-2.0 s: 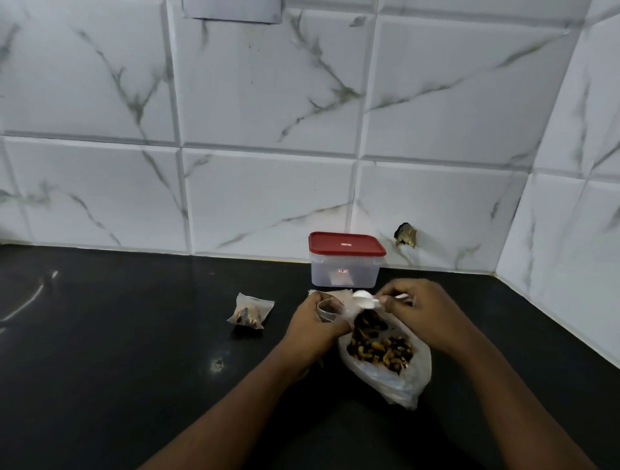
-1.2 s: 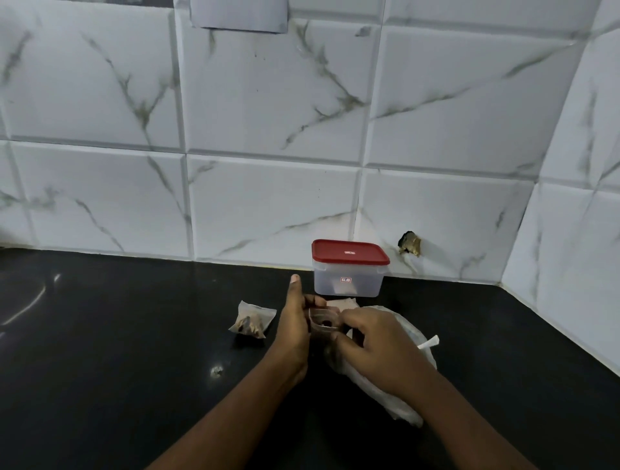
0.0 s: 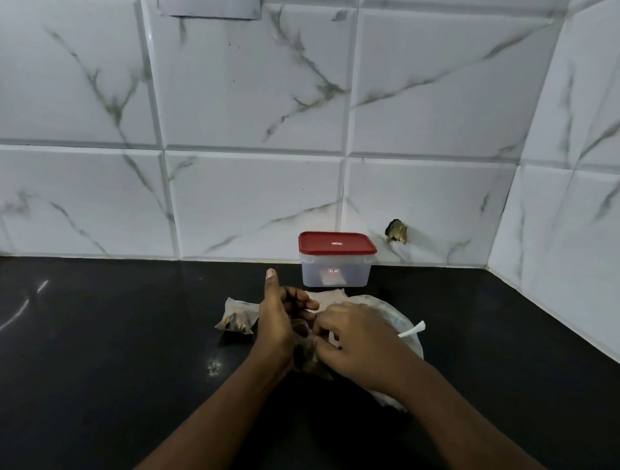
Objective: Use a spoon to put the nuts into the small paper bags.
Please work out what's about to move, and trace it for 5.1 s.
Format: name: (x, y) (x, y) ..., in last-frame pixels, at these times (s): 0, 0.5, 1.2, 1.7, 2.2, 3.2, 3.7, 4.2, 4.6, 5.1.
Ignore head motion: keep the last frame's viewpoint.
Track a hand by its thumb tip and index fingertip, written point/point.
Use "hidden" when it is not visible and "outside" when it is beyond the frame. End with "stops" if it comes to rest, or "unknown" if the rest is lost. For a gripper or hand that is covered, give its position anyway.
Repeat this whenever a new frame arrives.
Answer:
small white paper bag: (304, 341) (308, 324) (314, 320) (318, 318) (320, 318) (324, 319) (323, 320) stops
left hand: (272, 270)/(310, 301) (275, 261)/(312, 296) (310, 304)/(316, 305) (311, 300)/(319, 298) (312, 299)/(320, 299) (302, 296)/(309, 300) (303, 297)/(311, 301) (314, 305)/(317, 308) (307, 298)/(317, 305) (310, 301)/(321, 310)
right hand: (311, 333)/(318, 339) (323, 312)/(321, 314) (331, 300)/(329, 286) (328, 301)/(324, 302) (337, 301)/(330, 307) (338, 302)/(332, 310) (331, 300)/(328, 312) (326, 302)/(324, 311) stops

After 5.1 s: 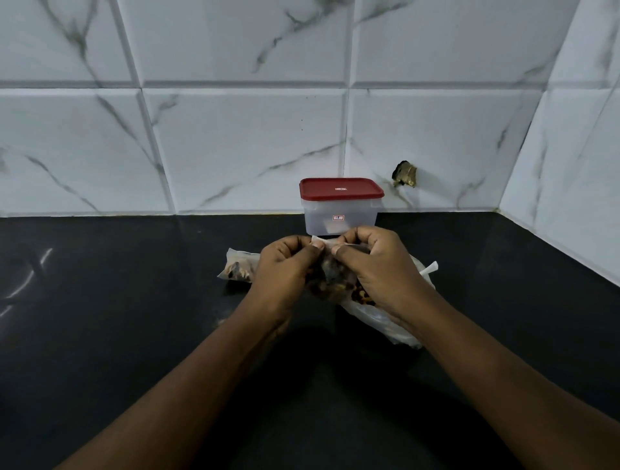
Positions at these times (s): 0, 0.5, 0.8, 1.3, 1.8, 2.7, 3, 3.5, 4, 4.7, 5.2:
small white paper bag: (330, 268) (324, 268) (326, 266) (319, 262) (318, 259) (248, 269) (226, 273) stops
small white paper bag: hidden hidden hidden hidden hidden (332, 249) (332, 249) (332, 247) (337, 215) (345, 214) (344, 221)
left hand: (317, 244)/(329, 252) (309, 243)/(316, 249) (326, 239)/(330, 251) (318, 245)/(325, 249) (302, 239)/(305, 246) (255, 235)/(249, 214) (313, 247)/(310, 220) (318, 254)/(316, 233) (306, 215)/(308, 203) (349, 224)/(339, 208) (347, 228)/(338, 212)
right hand: (332, 243)/(335, 253) (333, 246)/(330, 255) (339, 240)/(339, 248) (335, 242)/(335, 249) (341, 238)/(344, 249) (375, 230)/(385, 251) (376, 230)/(388, 250) (369, 234)/(381, 252) (354, 235)/(355, 212) (358, 226)/(351, 211) (358, 231)/(351, 218)

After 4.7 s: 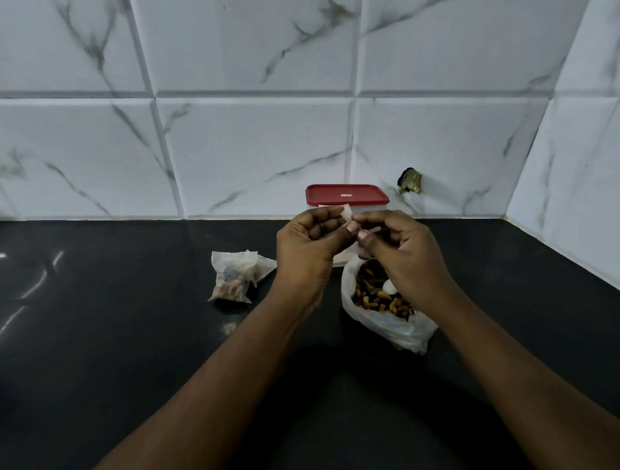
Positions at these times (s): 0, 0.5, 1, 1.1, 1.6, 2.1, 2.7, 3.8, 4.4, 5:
white plastic spoon: (390, 287) (390, 287) (390, 287) (390, 287) (390, 287) (390, 287) (390, 287) (392, 262) (380, 275) (389, 270)
small white paper bag: (349, 221) (348, 227) (356, 240) (360, 236) (349, 233) (345, 232) (356, 247) (337, 250) stops
left hand: (353, 230)/(344, 215) (351, 234)/(343, 218) (350, 239)/(354, 227) (358, 239)/(358, 230) (317, 235)/(302, 215) (313, 239)/(309, 224) (367, 275)/(365, 212) (353, 261)/(341, 244) stops
right hand: (362, 233)/(355, 217) (362, 237)/(355, 224) (374, 243)/(360, 237) (366, 240)/(356, 233) (368, 233)/(367, 225) (370, 226)/(367, 231) (358, 241)/(357, 240) (411, 255)/(408, 258) (398, 274)/(389, 274) (399, 260)/(394, 266)

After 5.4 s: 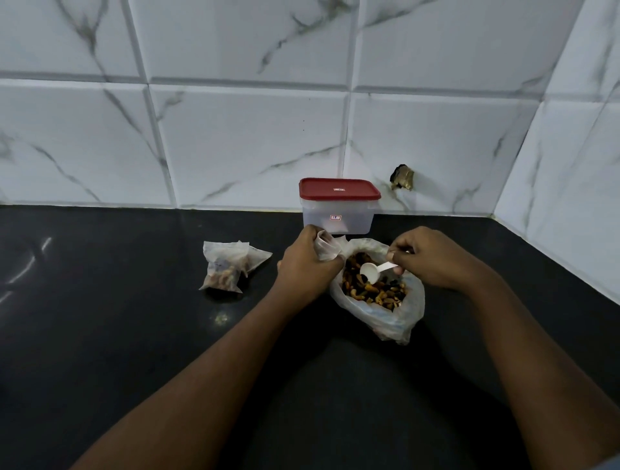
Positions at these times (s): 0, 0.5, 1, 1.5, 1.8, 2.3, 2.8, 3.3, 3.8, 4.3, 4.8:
white plastic spoon: (378, 269) (373, 271) (373, 250) (360, 240) (344, 251) (368, 269) (376, 275) (372, 266) (357, 240) (363, 247) (378, 266)
small white paper bag: (326, 246) (329, 248) (332, 251) (335, 253) (332, 250) (309, 241) (322, 256) (316, 253) (323, 257) (321, 256) (318, 256)
left hand: (343, 255)/(331, 238) (345, 258)/(334, 238) (353, 263)/(336, 237) (351, 267)/(342, 239) (359, 262)/(340, 245) (333, 250)/(317, 235) (343, 266)/(331, 247) (336, 257)/(322, 238) (341, 267)/(330, 244) (336, 267)/(327, 245) (329, 269)/(326, 245)
right hand: (388, 253)/(385, 263) (382, 255)/(382, 268) (395, 245)/(387, 249) (382, 234)/(373, 236) (365, 254)/(357, 249) (384, 263)/(374, 263) (386, 265)/(382, 271) (389, 263)/(383, 266) (378, 242)/(368, 242) (381, 243)/(374, 241) (390, 259)/(383, 260)

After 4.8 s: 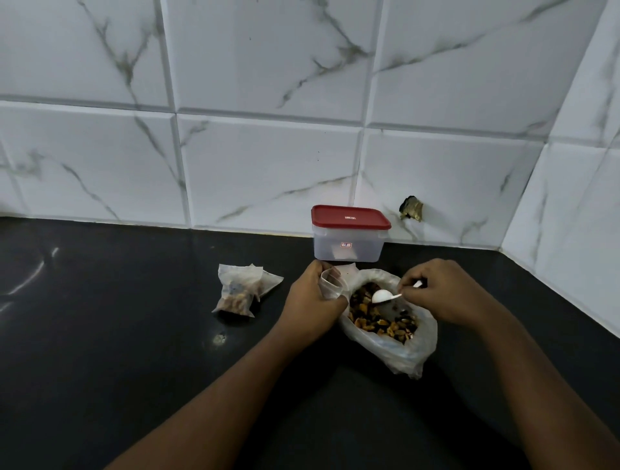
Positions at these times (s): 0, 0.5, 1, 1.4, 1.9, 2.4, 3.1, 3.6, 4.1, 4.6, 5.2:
white plastic spoon: (390, 297) (379, 297) (388, 298) (393, 303) (388, 279) (354, 285) (378, 293) (386, 301) (386, 272) (352, 298) (373, 304)
left hand: (341, 297)/(340, 273) (340, 297)/(339, 274) (341, 298)/(339, 276) (342, 300)/(341, 277) (350, 300)/(344, 277) (352, 302)/(346, 286) (350, 300)/(344, 281) (349, 300)/(344, 279) (351, 301)/(345, 278) (351, 304)/(346, 287) (343, 303)/(343, 281)
right hand: (402, 290)/(395, 291) (393, 296)/(383, 297) (397, 284)/(392, 291) (399, 290)/(393, 296) (406, 272)/(397, 274) (372, 286)/(361, 279) (386, 295)/(377, 292) (399, 290)/(393, 290) (405, 267)/(399, 264) (371, 301)/(359, 289) (388, 305)/(373, 305)

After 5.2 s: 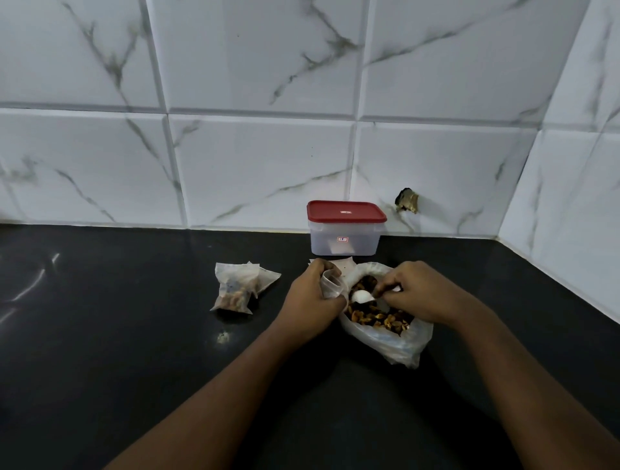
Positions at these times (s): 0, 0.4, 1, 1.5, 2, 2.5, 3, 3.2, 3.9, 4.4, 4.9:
white plastic spoon: (369, 297) (383, 297) (379, 274) (369, 273) (371, 292) (378, 275) (351, 273) (377, 283) (368, 301) (373, 299) (375, 292)
right hand: (384, 297)/(370, 297) (389, 286)/(381, 292) (398, 272)/(386, 272) (386, 268)/(376, 268) (384, 281)/(375, 285) (397, 272)/(387, 272) (371, 274)/(361, 271) (393, 278)/(382, 279) (381, 299)/(368, 299) (385, 293)/(375, 297) (392, 286)/(383, 288)

